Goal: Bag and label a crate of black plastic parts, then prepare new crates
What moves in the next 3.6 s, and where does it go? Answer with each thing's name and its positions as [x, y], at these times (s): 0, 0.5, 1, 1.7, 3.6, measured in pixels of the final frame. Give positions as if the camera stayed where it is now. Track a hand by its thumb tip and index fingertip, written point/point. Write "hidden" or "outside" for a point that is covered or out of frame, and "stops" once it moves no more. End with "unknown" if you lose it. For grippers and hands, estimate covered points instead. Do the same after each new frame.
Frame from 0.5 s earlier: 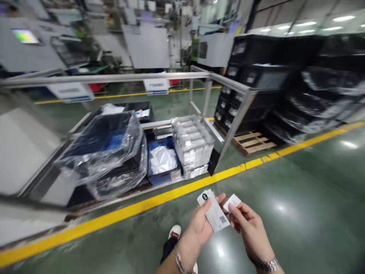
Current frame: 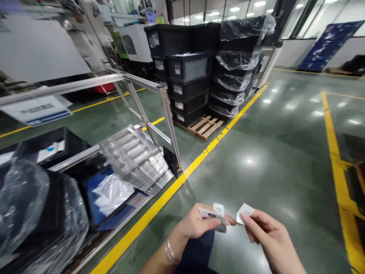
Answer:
stack of white printed label cards: [213, 218] [316, 143] outside outside hidden
small white paper slips: [245, 213] [314, 154] outside outside hidden
left hand: [223, 221]/[232, 222] [312, 156]/[321, 164] outside outside unknown
right hand: [241, 217]/[241, 223] [316, 154]/[311, 160] outside outside unknown

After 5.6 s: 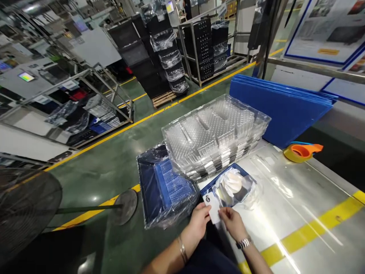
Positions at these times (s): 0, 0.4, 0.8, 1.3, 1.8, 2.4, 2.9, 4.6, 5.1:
stack of white printed label cards: [212, 205] [211, 196] stops
small clear plastic pouch: hidden hidden [230, 201] [212, 222] [202, 221] [142, 235] [100, 243] [128, 259] [114, 247]
left hand: [212, 207]/[210, 203] [183, 210]/[183, 207] [179, 210]/[180, 207] [203, 241]/[203, 218] [201, 219]/[199, 218] [126, 231]/[129, 214] [99, 241]/[101, 243] [121, 254]/[117, 261] [103, 242]/[99, 250]
right hand: [221, 209]/[220, 214] [212, 200]/[212, 202] [224, 204]/[228, 211] [227, 218]/[226, 223] [206, 218]/[207, 213] [153, 226]/[159, 222] [96, 251]/[100, 242] [141, 231]/[143, 231] [196, 189]/[198, 193]

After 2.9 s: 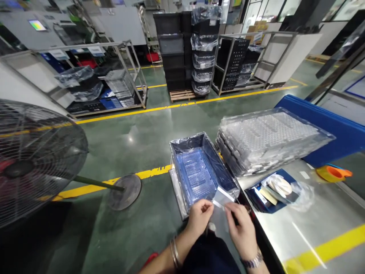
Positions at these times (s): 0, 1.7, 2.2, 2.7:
small clear plastic pouch: [221, 207] [266, 224] [232, 214] [193, 194]
left hand: [213, 206]/[214, 208] [262, 218]/[258, 224] [222, 207]/[216, 214] [183, 189]/[180, 194]
right hand: [227, 212]/[225, 206] [266, 203]/[261, 204] [275, 180]/[277, 184] [240, 181]/[242, 183]

